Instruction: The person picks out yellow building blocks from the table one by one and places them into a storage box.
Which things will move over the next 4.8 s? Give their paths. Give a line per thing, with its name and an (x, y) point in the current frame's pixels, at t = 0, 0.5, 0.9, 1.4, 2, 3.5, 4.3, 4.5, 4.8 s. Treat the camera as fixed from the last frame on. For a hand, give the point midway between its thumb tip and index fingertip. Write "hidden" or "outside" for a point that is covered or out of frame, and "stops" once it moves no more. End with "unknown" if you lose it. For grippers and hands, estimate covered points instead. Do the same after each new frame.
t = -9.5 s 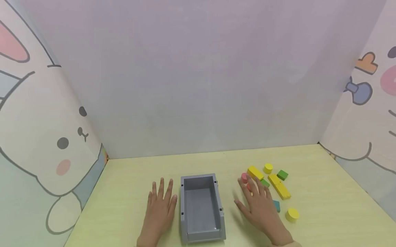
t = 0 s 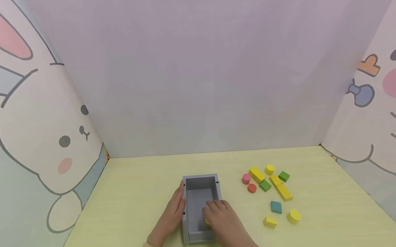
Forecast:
small yellow rectangular block: (270, 222) (270, 222) (270, 222) hidden hidden (267, 223) (262, 219) (260, 217) (257, 214)
right hand: (210, 217) (220, 211) (230, 207) (243, 207) (259, 213) (269, 223) (264, 217) (263, 216) (261, 215)

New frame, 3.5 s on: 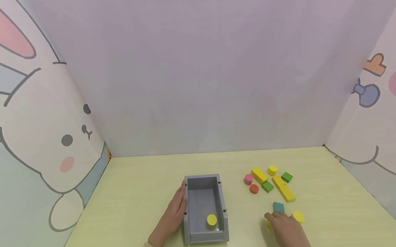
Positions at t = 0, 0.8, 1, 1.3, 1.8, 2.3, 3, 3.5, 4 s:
small yellow rectangular block: (269, 224) (264, 220) (262, 218) (259, 216) (253, 210) (245, 205) (233, 203) (224, 205) hidden
right hand: (271, 225) (266, 218) (265, 217) (264, 216) (258, 209) (251, 204) (239, 203) (232, 203) (221, 207)

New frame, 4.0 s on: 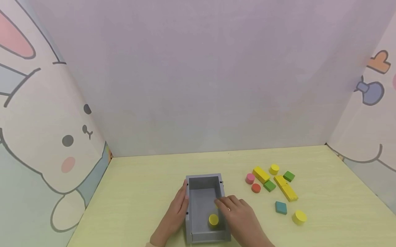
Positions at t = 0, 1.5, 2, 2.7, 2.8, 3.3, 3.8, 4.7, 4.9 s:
right hand: (223, 207) (211, 208) (210, 208) (211, 209) stops

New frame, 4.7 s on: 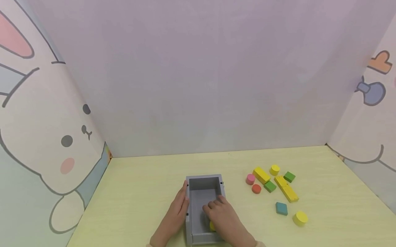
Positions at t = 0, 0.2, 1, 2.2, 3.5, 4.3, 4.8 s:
right hand: (213, 212) (213, 211) (215, 206) (246, 194) (284, 200) (296, 211) (297, 215)

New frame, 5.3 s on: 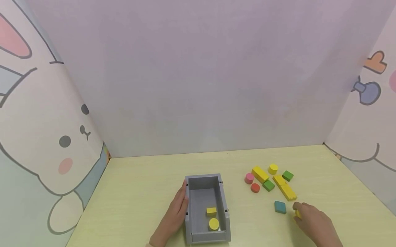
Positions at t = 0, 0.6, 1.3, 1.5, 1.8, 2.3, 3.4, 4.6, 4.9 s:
yellow cylinder block: (298, 214) (296, 213) (290, 209) (286, 208) (280, 207) (271, 205) (248, 200) (217, 201) (209, 205)
right hand: (296, 215) (293, 212) (288, 208) (285, 206) (280, 206) (271, 204) (250, 200) (221, 201) (212, 206)

